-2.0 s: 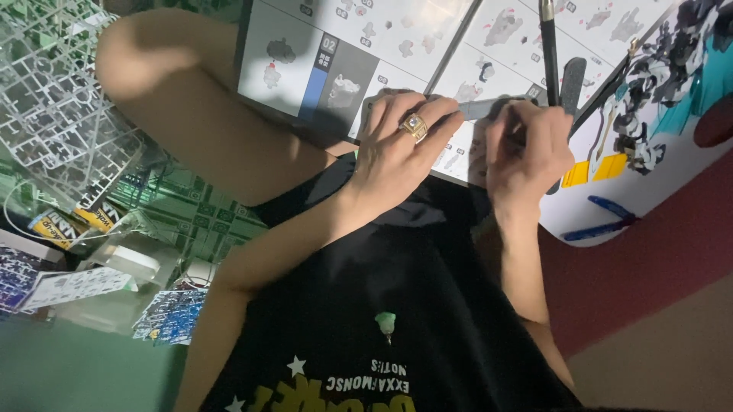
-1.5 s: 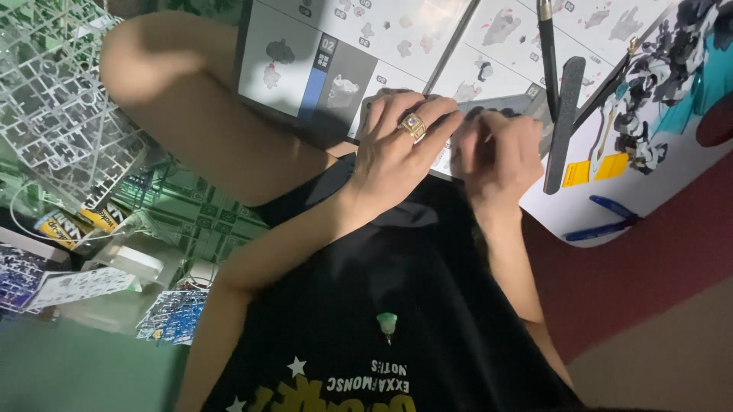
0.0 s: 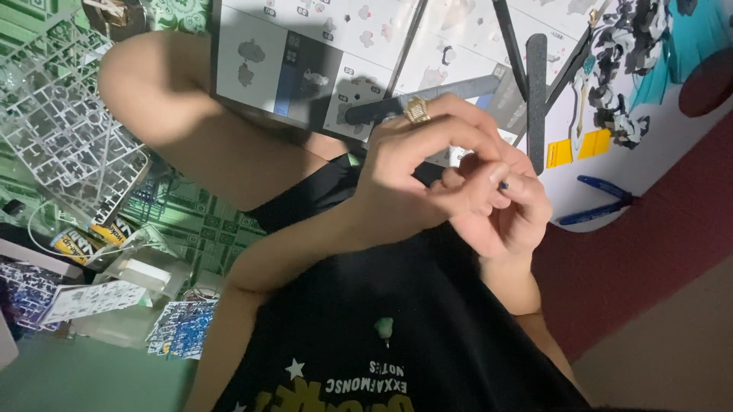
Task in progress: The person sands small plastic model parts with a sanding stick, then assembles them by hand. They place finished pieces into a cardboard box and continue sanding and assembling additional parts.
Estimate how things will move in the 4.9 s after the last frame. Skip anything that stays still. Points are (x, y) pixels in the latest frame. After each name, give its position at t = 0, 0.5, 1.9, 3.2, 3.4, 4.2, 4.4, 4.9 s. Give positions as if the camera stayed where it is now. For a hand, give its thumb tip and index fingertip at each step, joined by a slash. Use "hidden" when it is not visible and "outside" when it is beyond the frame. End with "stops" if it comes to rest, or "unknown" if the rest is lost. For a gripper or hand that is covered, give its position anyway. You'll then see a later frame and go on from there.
gray sanding stick: (421, 98) (421, 98) (409, 107) (414, 106) stops
tiny dark blue model part: (503, 185) (497, 157) hidden hidden hidden hidden hidden hidden
left hand: (493, 174)/(490, 161) (457, 133)/(462, 116) (404, 120)/(405, 98) stops
right hand: (505, 177)/(482, 164) (496, 152)/(492, 154) (432, 113)/(437, 100) (443, 123)/(446, 113) (442, 120)/(448, 110) (464, 109)/(464, 95) (453, 111)/(450, 103) (454, 110)/(453, 97)

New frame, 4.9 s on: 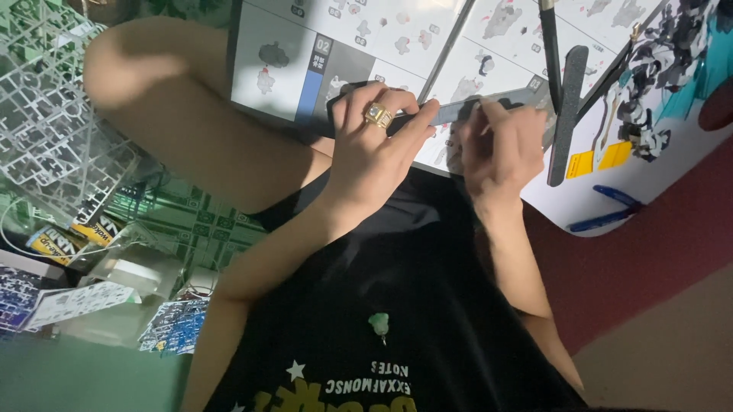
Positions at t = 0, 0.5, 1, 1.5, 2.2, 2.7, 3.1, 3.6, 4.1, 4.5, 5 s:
gray sanding stick: (451, 112) (450, 115) (455, 115) (455, 115) (476, 107) (476, 107) (476, 107) (476, 107) (476, 107) (476, 107) (451, 105)
tiny dark blue model part: hidden hidden hidden hidden (525, 185) (521, 188) (518, 190) (516, 180) (500, 185) (506, 174) hidden
left hand: (432, 125)/(438, 103) (432, 127)/(442, 104) (437, 129)/(443, 105) (437, 129)/(442, 104) (512, 202)/(542, 175) (520, 206)/(519, 200) (505, 169)/(513, 174) (510, 204)/(515, 191) (502, 169)/(506, 157) (473, 136)/(486, 113) (484, 106)/(506, 82)
right hand: (479, 115)/(481, 103) (496, 99)/(493, 100) (485, 110)/(483, 108) (477, 114)/(477, 110) (520, 182)/(510, 175) (505, 198)/(496, 179) (519, 192)/(505, 198) (504, 192)/(486, 177) (504, 188)/(495, 196) (509, 171)/(505, 175) (518, 104)/(523, 99)

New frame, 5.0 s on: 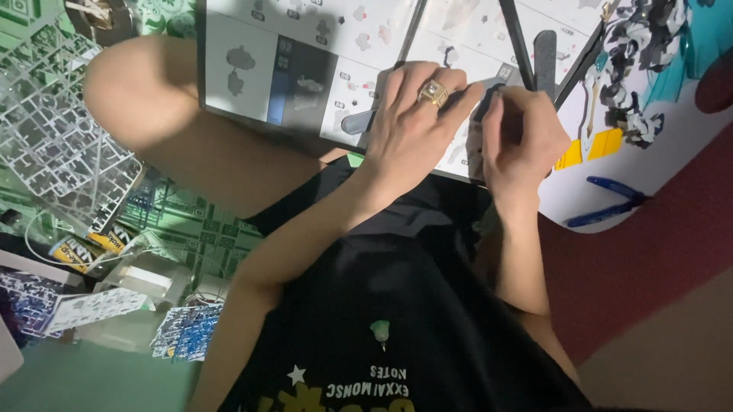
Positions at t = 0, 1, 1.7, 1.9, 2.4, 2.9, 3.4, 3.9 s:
left hand: (463, 102)/(482, 77) (465, 106)/(475, 80) (476, 98)/(479, 85) (478, 100)/(482, 87) (475, 93)/(482, 82) (475, 95)/(480, 82) (475, 93)/(477, 82) (473, 164)/(486, 136)
right hand: (497, 98)/(501, 92) (490, 96)/(495, 88) (488, 92)/(487, 92) (494, 89)/(492, 90) (497, 91)/(496, 90) (494, 95)/(494, 95) (509, 103)/(506, 106) (504, 156)/(488, 162)

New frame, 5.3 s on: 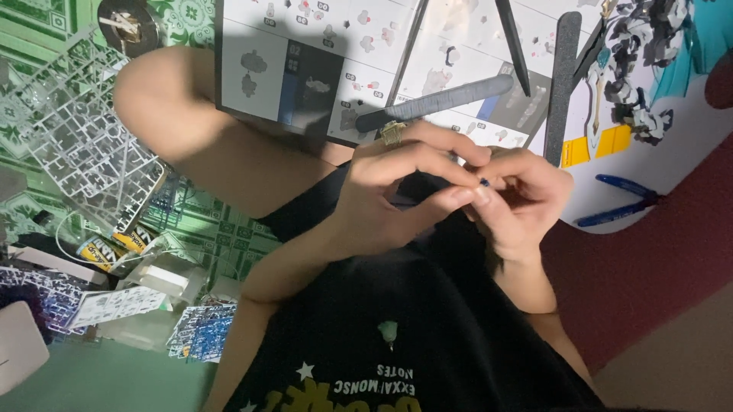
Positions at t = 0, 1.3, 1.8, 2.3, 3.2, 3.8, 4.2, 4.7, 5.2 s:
tiny dark blue model part: (483, 182) (476, 179) (479, 168) (475, 149) (492, 158) (498, 146) (503, 159) (508, 174) (497, 178)
left hand: (470, 199)/(473, 185) (464, 191)/(469, 171) (469, 177)/(475, 155) (471, 154)/(477, 133) (483, 153)/(489, 136) (485, 152)/(491, 145) (487, 168)/(488, 158) (492, 185)/(495, 167) (485, 179)/(485, 167)
right hand: (477, 189)/(481, 181) (502, 173)/(492, 171) (461, 159)/(482, 146) (465, 141)/(474, 132) (485, 153)/(485, 149) (500, 145)/(486, 143) (501, 162)/(483, 167) (502, 177)/(489, 182) (492, 177)/(490, 171)

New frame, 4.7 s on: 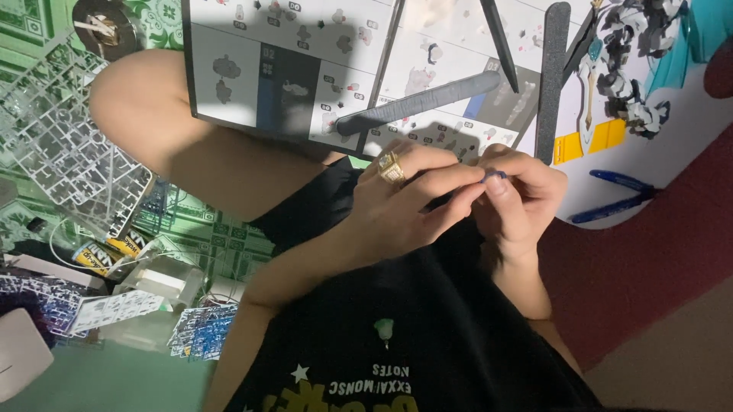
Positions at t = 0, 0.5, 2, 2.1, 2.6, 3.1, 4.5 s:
tiny dark blue model part: (496, 174) (484, 179) (464, 141) (463, 126) hidden hidden hidden
left hand: (478, 188)/(480, 170) (471, 182)/(470, 170) (446, 148)/(458, 138) (440, 143)/(451, 126) (412, 125)/(411, 105) stops
right hand: (492, 175)/(479, 180) (481, 176)/(479, 170) (465, 140)/(463, 130) (471, 124)/(467, 119) (477, 98)/(459, 95) (466, 110)/(455, 105) (458, 104)/(447, 105)

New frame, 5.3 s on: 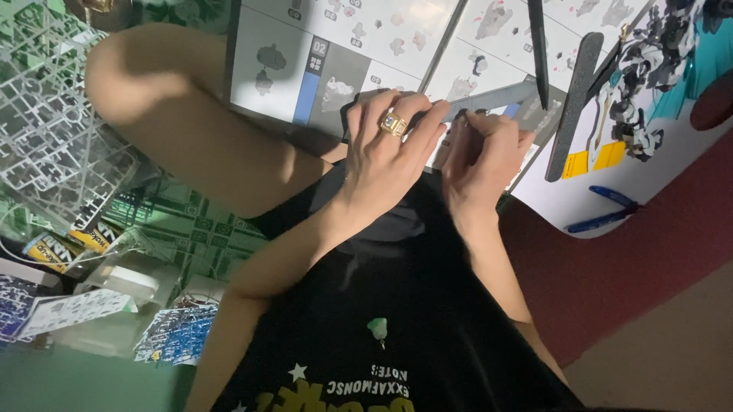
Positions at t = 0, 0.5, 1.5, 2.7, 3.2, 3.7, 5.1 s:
gray sanding stick: (456, 109) (461, 110) (462, 109) (463, 118) (463, 118) (463, 118) (481, 104)
tiny dark blue model part: hidden hidden hidden (536, 183) (537, 234) (517, 206) (507, 158)
left hand: (447, 124)/(452, 104) (449, 122)/(453, 105) (447, 124)/(449, 105) (496, 194)/(510, 183) (535, 247)/(545, 237) (503, 209)/(519, 200) (475, 115)/(489, 89)
right hand: (473, 111)/(468, 110) (493, 99)/(498, 102) (489, 107)/(490, 105) (538, 187)/(520, 186) (531, 230)/(523, 233) (515, 202)/(512, 210) (506, 161)/(510, 154)

